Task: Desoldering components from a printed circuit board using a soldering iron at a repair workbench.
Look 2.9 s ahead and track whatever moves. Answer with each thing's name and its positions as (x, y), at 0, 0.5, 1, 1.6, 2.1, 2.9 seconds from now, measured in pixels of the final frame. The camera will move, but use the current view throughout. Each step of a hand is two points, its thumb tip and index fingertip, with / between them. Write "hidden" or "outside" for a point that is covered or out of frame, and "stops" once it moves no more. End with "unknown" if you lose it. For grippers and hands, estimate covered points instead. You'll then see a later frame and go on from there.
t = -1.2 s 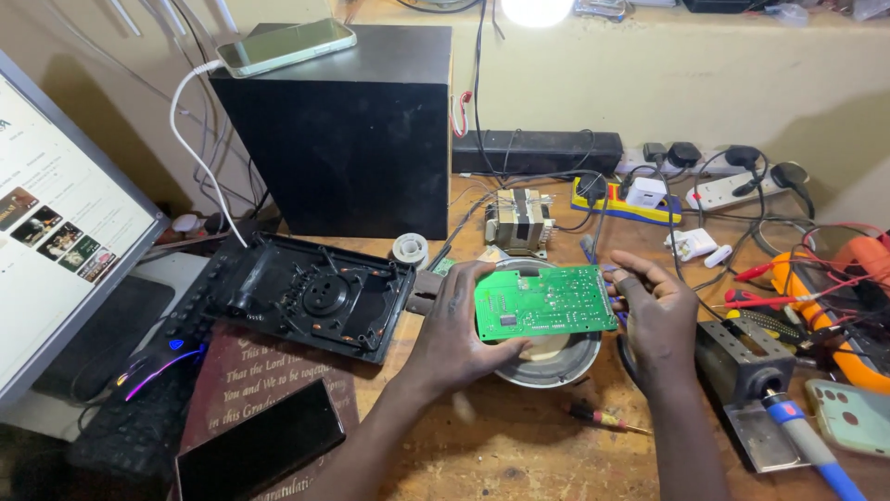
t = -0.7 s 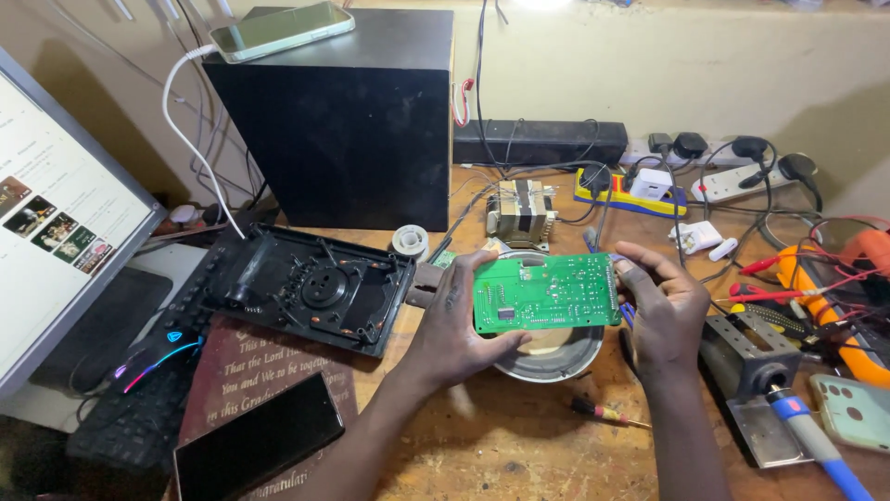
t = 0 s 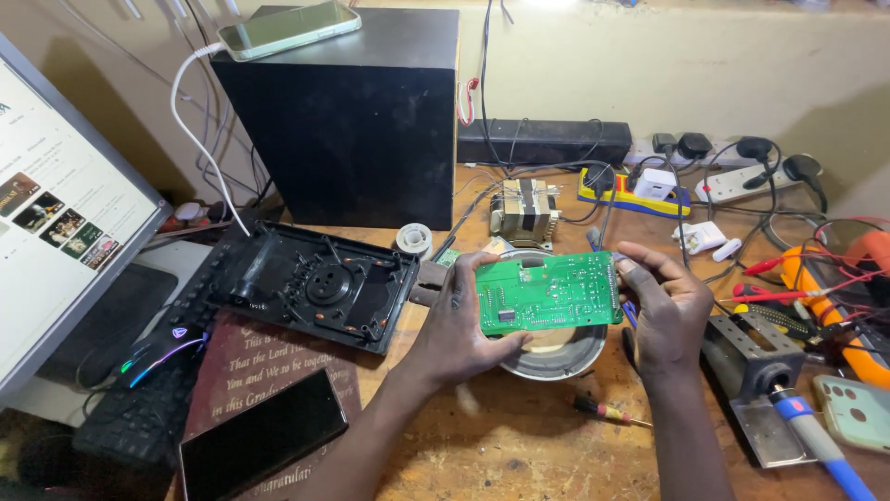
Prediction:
green printed circuit board: (547, 292) (549, 296) (538, 293) (530, 296) (528, 293) (554, 297)
left hand: (523, 342)/(492, 262) (529, 343)/(493, 267) (531, 345)/(489, 271) (532, 339)/(492, 272) (533, 338)/(494, 272) (539, 343)/(525, 266)
right hand: (618, 264)/(622, 246) (615, 262)/(616, 248) (606, 261)/(600, 247) (542, 282)/(537, 269) (535, 285)/(527, 270) (643, 275)/(646, 258)

